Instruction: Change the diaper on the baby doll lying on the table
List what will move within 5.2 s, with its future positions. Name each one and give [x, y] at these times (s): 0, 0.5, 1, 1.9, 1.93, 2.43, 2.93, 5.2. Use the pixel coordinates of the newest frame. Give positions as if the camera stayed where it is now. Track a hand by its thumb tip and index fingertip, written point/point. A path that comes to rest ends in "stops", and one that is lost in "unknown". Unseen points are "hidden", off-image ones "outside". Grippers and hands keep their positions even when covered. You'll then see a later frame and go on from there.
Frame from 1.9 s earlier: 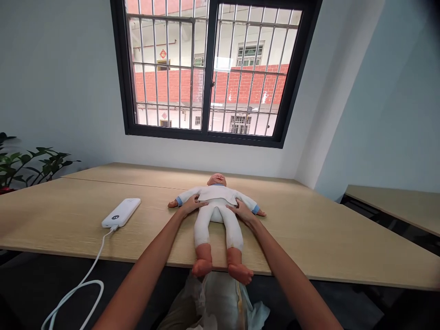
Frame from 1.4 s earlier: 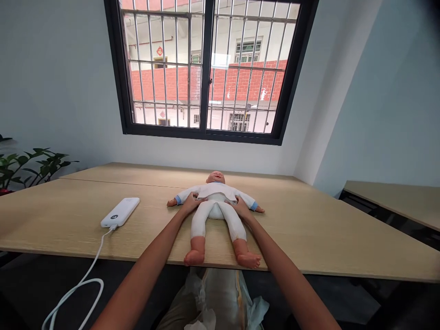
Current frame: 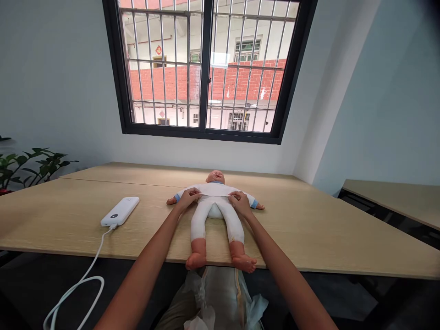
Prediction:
white disposable diaper: [221, 297] [221, 297] [221, 297] [221, 297] [221, 297] [221, 297] [221, 297] [276, 260]
left hand: [203, 196]/[200, 196] [201, 201]/[199, 198] [202, 202]/[200, 198] [201, 204]/[202, 197] [202, 204]/[203, 197] [200, 204]/[206, 197] [203, 206]/[209, 197] [173, 244]/[186, 255]
right hand: [231, 197]/[228, 196] [231, 198]/[230, 198] [229, 199]/[229, 198] [232, 205]/[228, 199] [232, 205]/[228, 199] [235, 204]/[229, 198] [234, 203]/[228, 198] [301, 258]/[284, 248]

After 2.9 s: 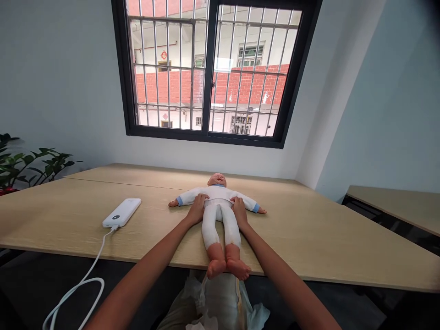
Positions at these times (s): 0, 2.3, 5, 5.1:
white disposable diaper: [223, 303] [278, 267] hidden [210, 237]
left hand: [204, 209]/[210, 201] [174, 248]/[187, 259] [208, 232]/[215, 244] unknown
right hand: [236, 207]/[230, 202] [304, 266]/[286, 255] unknown

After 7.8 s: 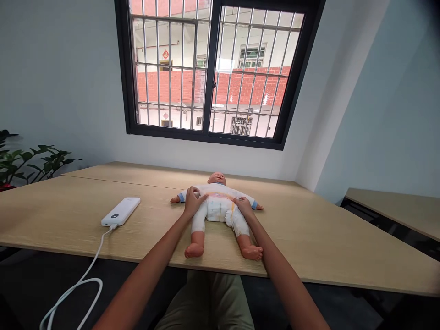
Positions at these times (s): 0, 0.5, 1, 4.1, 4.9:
white disposable diaper: [219, 208] [216, 206] [211, 205] stops
left hand: [206, 194]/[200, 192] [234, 226]/[248, 217] [236, 201]/[235, 193] [245, 210]/[237, 210] [232, 202]/[230, 203]

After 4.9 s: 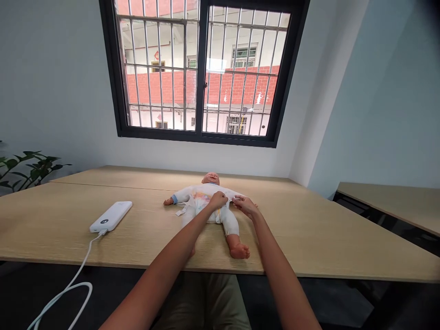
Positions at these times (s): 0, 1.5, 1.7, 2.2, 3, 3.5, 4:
left hand: [225, 201]/[224, 202] [226, 200]/[225, 201] [226, 201]/[225, 201] [224, 197]/[225, 198] [225, 199]/[225, 198] [225, 192]/[227, 189] [226, 210]/[230, 207]
right hand: [230, 200]/[232, 198] [233, 201]/[236, 198] [233, 202]/[237, 198] [234, 198]/[237, 194] [239, 197]/[242, 198] [233, 196]/[236, 194] [226, 195]/[231, 194]

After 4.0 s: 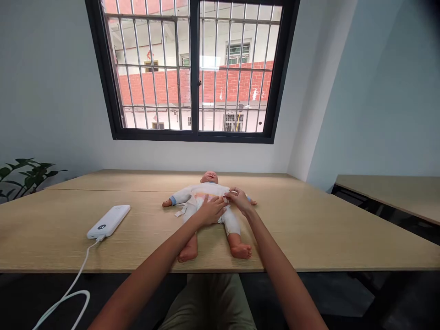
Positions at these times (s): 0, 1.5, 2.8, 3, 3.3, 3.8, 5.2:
white disposable diaper: [208, 204] [211, 211] [205, 208] [204, 213] [205, 212] [204, 210] [209, 209]
left hand: [225, 209]/[230, 205] [219, 205]/[217, 203] [187, 194]/[181, 197] unknown
right hand: [225, 194]/[230, 192] [235, 190]/[233, 188] [197, 196]/[194, 195] [187, 205]/[189, 204] [192, 200]/[196, 196] [202, 193]/[199, 192] [233, 195]/[234, 193]

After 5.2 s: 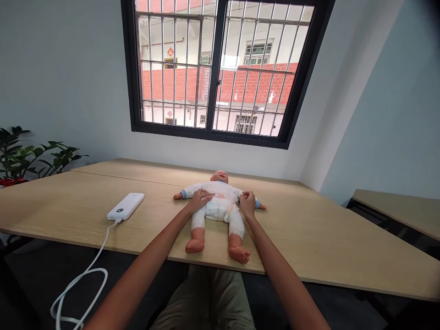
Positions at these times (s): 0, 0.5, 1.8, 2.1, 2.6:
right hand: [243, 197]/[244, 194] [234, 196]/[229, 194] [231, 198]/[224, 198] stops

